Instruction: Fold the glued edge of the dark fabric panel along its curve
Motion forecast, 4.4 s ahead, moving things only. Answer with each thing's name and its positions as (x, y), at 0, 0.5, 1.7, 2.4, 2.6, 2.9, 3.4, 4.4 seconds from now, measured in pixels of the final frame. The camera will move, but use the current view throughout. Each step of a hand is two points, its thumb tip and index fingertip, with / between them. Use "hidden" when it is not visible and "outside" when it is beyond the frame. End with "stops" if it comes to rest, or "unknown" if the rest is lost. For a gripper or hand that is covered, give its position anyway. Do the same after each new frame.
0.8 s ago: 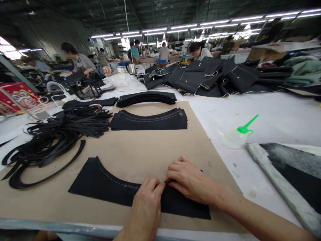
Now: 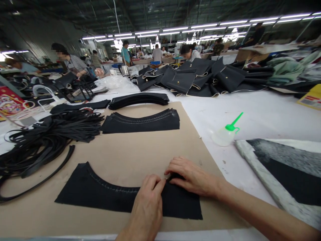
dark curved fabric panel: (130, 200) (128, 200) (128, 199) (127, 199) (127, 199) (129, 199) (128, 199) (157, 196)
left hand: (157, 191)/(170, 183) (162, 183)/(174, 181) (174, 187)/(183, 177) (174, 187)/(184, 174) (174, 188)/(185, 173) (175, 189)/(185, 173) (178, 191)/(183, 175) (149, 202)/(154, 185)
right hand: (172, 180)/(168, 179) (177, 177)/(175, 178) (189, 174)/(185, 175) (197, 170)/(186, 174) (199, 169)/(187, 173) (204, 173)/(186, 169) (202, 176)/(188, 165) (174, 202)/(162, 184)

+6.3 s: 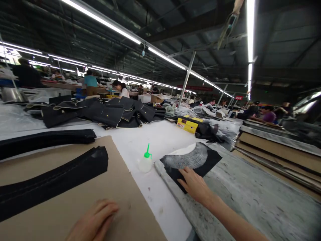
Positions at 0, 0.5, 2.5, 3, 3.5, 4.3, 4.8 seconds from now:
dark curved fabric panel: (197, 167) (202, 168) (259, 148) (286, 150) (212, 228) hidden hidden
left hand: (122, 213)/(131, 207) (161, 173)/(171, 163) (214, 162)/(212, 162) (231, 163)/(225, 161) (156, 214)/(154, 206) unknown

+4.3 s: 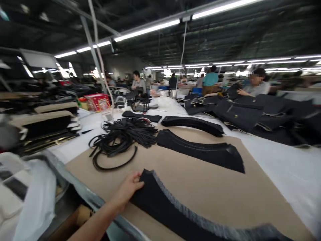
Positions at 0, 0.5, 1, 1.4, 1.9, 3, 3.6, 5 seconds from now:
dark curved fabric panel: (193, 226) (140, 191) (140, 191) (140, 191) (140, 191) (140, 191) (140, 191) (199, 224)
narrow black strip: hidden hidden hidden hidden (137, 151) (204, 227) (199, 219) (196, 217)
small curved bundle of black strips: (109, 169) (102, 170) (106, 171) (105, 173) (110, 170) stops
left hand: (146, 183)/(146, 179) (128, 160)/(128, 160) (132, 162)/(132, 165) (126, 149)/(129, 152) (140, 148)/(140, 153) (191, 215)/(190, 220) (185, 207)/(183, 211) (184, 206)/(181, 210)

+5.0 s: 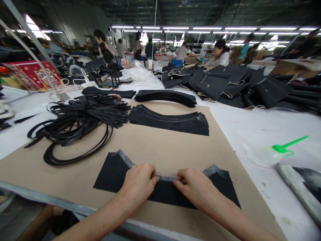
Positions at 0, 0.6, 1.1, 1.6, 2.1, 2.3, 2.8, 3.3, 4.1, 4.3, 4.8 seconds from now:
left hand: (156, 177)/(154, 181) (156, 178)/(154, 181) (156, 177)/(153, 181) (155, 178)/(154, 177) (159, 196)/(176, 185) (158, 198)/(178, 186) (162, 196)/(180, 187) (173, 200)/(187, 190) (173, 196)/(195, 188) (175, 196)/(195, 188) (174, 195)/(193, 185)
right hand: (179, 180)/(180, 187) (179, 180)/(181, 188) (178, 182)/(180, 186) (178, 182)/(181, 186) (180, 183)/(186, 180) (194, 182)/(198, 183) (198, 181)/(201, 182) (203, 179)/(204, 183) (204, 178)/(204, 182) (203, 177)/(205, 181) (200, 176)/(203, 181)

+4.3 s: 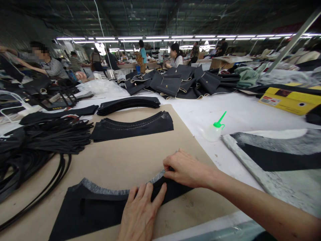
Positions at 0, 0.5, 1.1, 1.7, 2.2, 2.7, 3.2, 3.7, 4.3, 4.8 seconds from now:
dark curved fabric panel: (130, 204) (130, 203) (131, 202) (131, 200) (133, 202) (139, 202) (137, 207) (143, 203) stops
narrow black strip: (132, 196) (132, 196) (132, 196) (132, 195) (132, 196) (139, 194) (136, 198) (142, 195) stops
right hand: (167, 172)/(169, 175) (166, 172)/(170, 174) (178, 161)/(177, 161) (177, 161)/(177, 159) (178, 160)/(177, 163) (179, 186)/(172, 176) (150, 202)/(134, 201) (153, 207)/(132, 202) (146, 203)/(129, 201) (130, 204)/(113, 200)

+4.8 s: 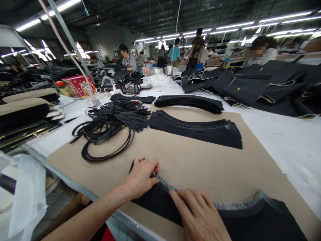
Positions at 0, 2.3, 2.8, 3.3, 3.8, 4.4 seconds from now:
dark curved fabric panel: (200, 216) (187, 205) (188, 203) (187, 201) stops
narrow black strip: (198, 206) (184, 201) (186, 197) (186, 193) (186, 192) (188, 194)
left hand: (157, 181)/(157, 176) (140, 166)/(145, 161) (144, 168)/(149, 163) (146, 163)/(149, 162) (147, 157)/(151, 161) (138, 165)/(146, 166)

